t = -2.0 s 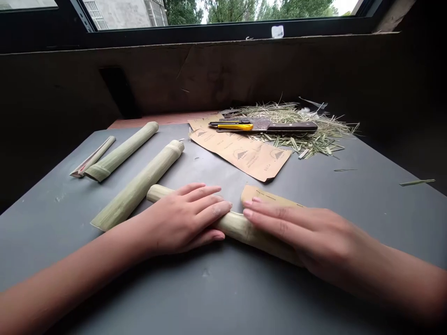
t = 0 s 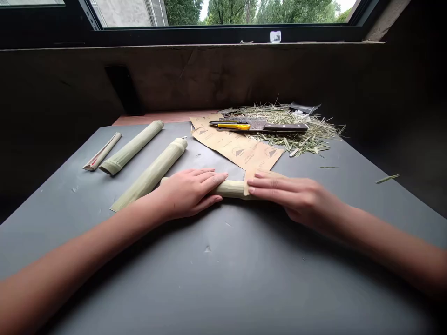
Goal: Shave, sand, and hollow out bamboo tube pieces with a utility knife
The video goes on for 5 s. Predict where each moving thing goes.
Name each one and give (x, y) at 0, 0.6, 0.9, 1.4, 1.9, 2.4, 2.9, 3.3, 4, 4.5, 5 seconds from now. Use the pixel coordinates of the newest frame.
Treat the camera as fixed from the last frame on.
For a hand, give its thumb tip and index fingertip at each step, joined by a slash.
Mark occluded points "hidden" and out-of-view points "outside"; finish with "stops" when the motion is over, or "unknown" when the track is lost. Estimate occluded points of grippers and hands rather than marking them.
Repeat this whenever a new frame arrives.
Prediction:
pale shaved bamboo tube: (222, 188) (219, 191) (213, 196) (210, 190) (208, 202) (177, 186) (143, 167) stops
greenish bamboo tube with node ring: (133, 147) (133, 147) (133, 147) (133, 147) (133, 147) (133, 147) (134, 144) (135, 129) (203, 214) (202, 202) (196, 204)
small sandpaper piece, tan with black grit side: (269, 183) (300, 177) (281, 175) (263, 168) (261, 153) (258, 157) (262, 160) (263, 158) (280, 190) (273, 181) (269, 183)
left hand: (221, 197)/(226, 177) (218, 201)/(212, 188) (217, 209)/(205, 194) (215, 198)/(200, 200) (218, 180)/(207, 216) (179, 170)/(172, 198) (144, 156)/(137, 152) (153, 138)/(147, 133) (232, 214)/(224, 204) (231, 203)/(216, 200) (229, 201)/(209, 205)
right hand: (278, 204)/(250, 205) (304, 182)/(288, 171) (278, 185)/(261, 178) (254, 186)/(234, 181) (250, 173)/(231, 168) (258, 160)/(247, 159) (253, 176)/(238, 176) (252, 169)/(239, 166) (277, 208)/(255, 206) (272, 203)/(251, 197) (269, 198)/(245, 194)

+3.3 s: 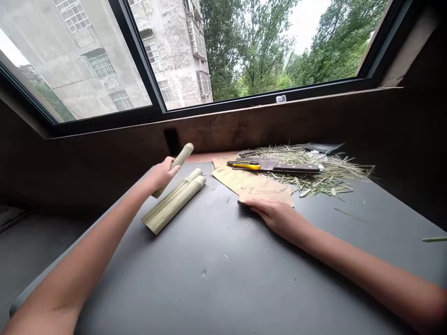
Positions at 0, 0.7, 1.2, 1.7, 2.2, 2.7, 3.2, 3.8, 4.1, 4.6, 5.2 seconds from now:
greenish bamboo tube with node ring: (172, 169) (206, 239) (207, 228) (203, 229) (202, 230) (198, 230) (206, 235) (222, 242) (208, 249) (201, 248) (190, 262)
small sandpaper piece, tan with black grit side: (265, 196) (270, 228) (266, 219) (261, 220) (256, 219) (275, 213) (288, 203) (275, 231) (269, 240) (266, 235) (259, 238)
left hand: (183, 176)/(180, 172) (231, 245)/(227, 235) (230, 234)/(220, 230) (230, 232)/(215, 233) (228, 232)/(214, 231) (227, 228)/(213, 231) (230, 210)/(225, 190) (235, 255)/(229, 237) (226, 253)/(206, 256) (228, 258)/(210, 254) (223, 271)/(201, 268)
right hand: (255, 205)/(244, 202) (267, 245)/(246, 239) (265, 240)/(245, 231) (262, 235)/(239, 227) (265, 230)/(238, 223) (278, 221)/(251, 218) (291, 210)/(268, 202) (286, 240)/(256, 233) (278, 262)/(252, 251) (280, 249)/(247, 239) (278, 256)/(239, 247)

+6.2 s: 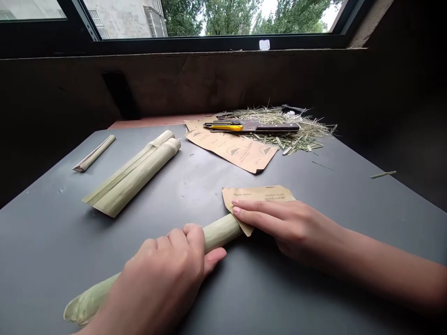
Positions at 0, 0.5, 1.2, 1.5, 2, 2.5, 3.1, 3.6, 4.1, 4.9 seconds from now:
greenish bamboo tube with node ring: (171, 261) (193, 242) (189, 228) (191, 219) (188, 219) (191, 217) (187, 213) (184, 210) (186, 208) (189, 208)
small sandpaper piece, tan with black grit side: (257, 203) (269, 182) (257, 188) (256, 185) (258, 188) (271, 177) (248, 196) (242, 195) (247, 201) (248, 202)
left hand: (216, 258)/(181, 265) (218, 239)/(193, 243) (219, 228)/(197, 231) (213, 224)/(192, 222) (211, 228)/(195, 223) (217, 214)/(201, 216) (214, 207)/(187, 219) (208, 202)/(183, 219) (208, 203)/(183, 218) (206, 204)/(185, 216)
right hand: (268, 219)/(235, 218) (276, 192)/(246, 187) (271, 200)/(240, 200) (274, 197)/(240, 197) (279, 205)/(242, 198) (286, 184)/(264, 178) (247, 211)/(251, 221) (243, 209)/(253, 215) (232, 177)/(236, 184) (222, 173)/(225, 177)

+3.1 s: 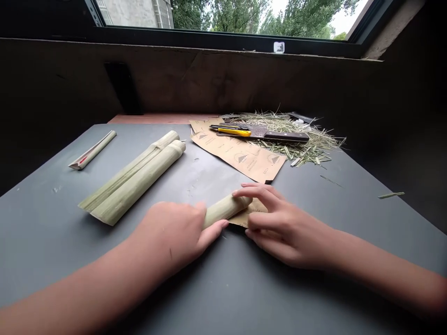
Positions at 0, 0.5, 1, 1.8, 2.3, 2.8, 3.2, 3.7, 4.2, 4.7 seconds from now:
greenish bamboo tube with node ring: (192, 225) (189, 221) (191, 219) (194, 218) (193, 218) (193, 218) (190, 215) (191, 215) (192, 213) (197, 219)
small sandpaper piece, tan with black grit side: (258, 212) (253, 210) (259, 218) (259, 221) (253, 217) (242, 197) (237, 176) (230, 182) (241, 174) (236, 177)
left hand: (221, 220)/(191, 230) (215, 214)/(187, 230) (215, 216)/(187, 229) (212, 215)/(189, 226) (214, 214)/(191, 227) (208, 213)/(191, 222) (208, 211)/(188, 223) (209, 210)/(188, 223) (209, 208)/(186, 226) (211, 218)/(189, 230)
right hand: (257, 229)/(261, 240) (252, 226)/(265, 235) (242, 189)/(246, 198) (232, 184)/(235, 190) (229, 181)/(226, 183) (225, 232)/(208, 193) (237, 207)/(210, 190) (238, 199)/(215, 186) (244, 191)/(219, 179) (240, 196)/(212, 188)

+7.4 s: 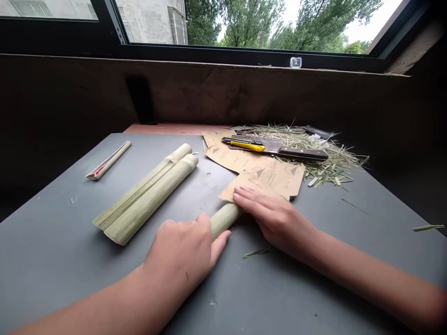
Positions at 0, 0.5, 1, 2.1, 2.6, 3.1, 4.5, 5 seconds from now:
greenish bamboo tube with node ring: (210, 230) (209, 232) (210, 234) (193, 239) (193, 239) (193, 239) (235, 208) (228, 206)
small sandpaper piece, tan with black grit side: (255, 193) (253, 198) (251, 204) (280, 192) (277, 195) (280, 193) (254, 196) (266, 175)
right hand: (253, 216)/(230, 207) (255, 215)/(230, 207) (253, 216)/(228, 208) (275, 171)/(263, 166) (271, 175)/(261, 170) (275, 173)/(263, 169) (256, 203)/(234, 199) (261, 180)/(246, 174)

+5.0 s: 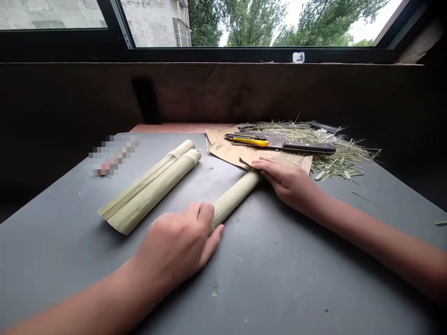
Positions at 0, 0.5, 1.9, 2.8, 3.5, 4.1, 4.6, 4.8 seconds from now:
small sandpaper piece, tan with black grit side: (269, 167) (248, 196) (267, 166) (247, 189) (255, 185) (254, 192) (276, 169) (262, 173)
left hand: (215, 225)/(199, 224) (226, 236)/(204, 237) (221, 238)/(201, 235) (218, 233)/(200, 234) (208, 226)/(198, 227) (220, 234)/(222, 221) (214, 223)/(201, 224) (204, 211)/(188, 217)
right hand: (264, 172)/(249, 167) (253, 197)/(230, 191) (251, 188)/(234, 169) (237, 223)/(214, 208) (248, 196)/(228, 185) (255, 190)/(237, 186) (265, 177)/(249, 175) (262, 175)/(253, 181)

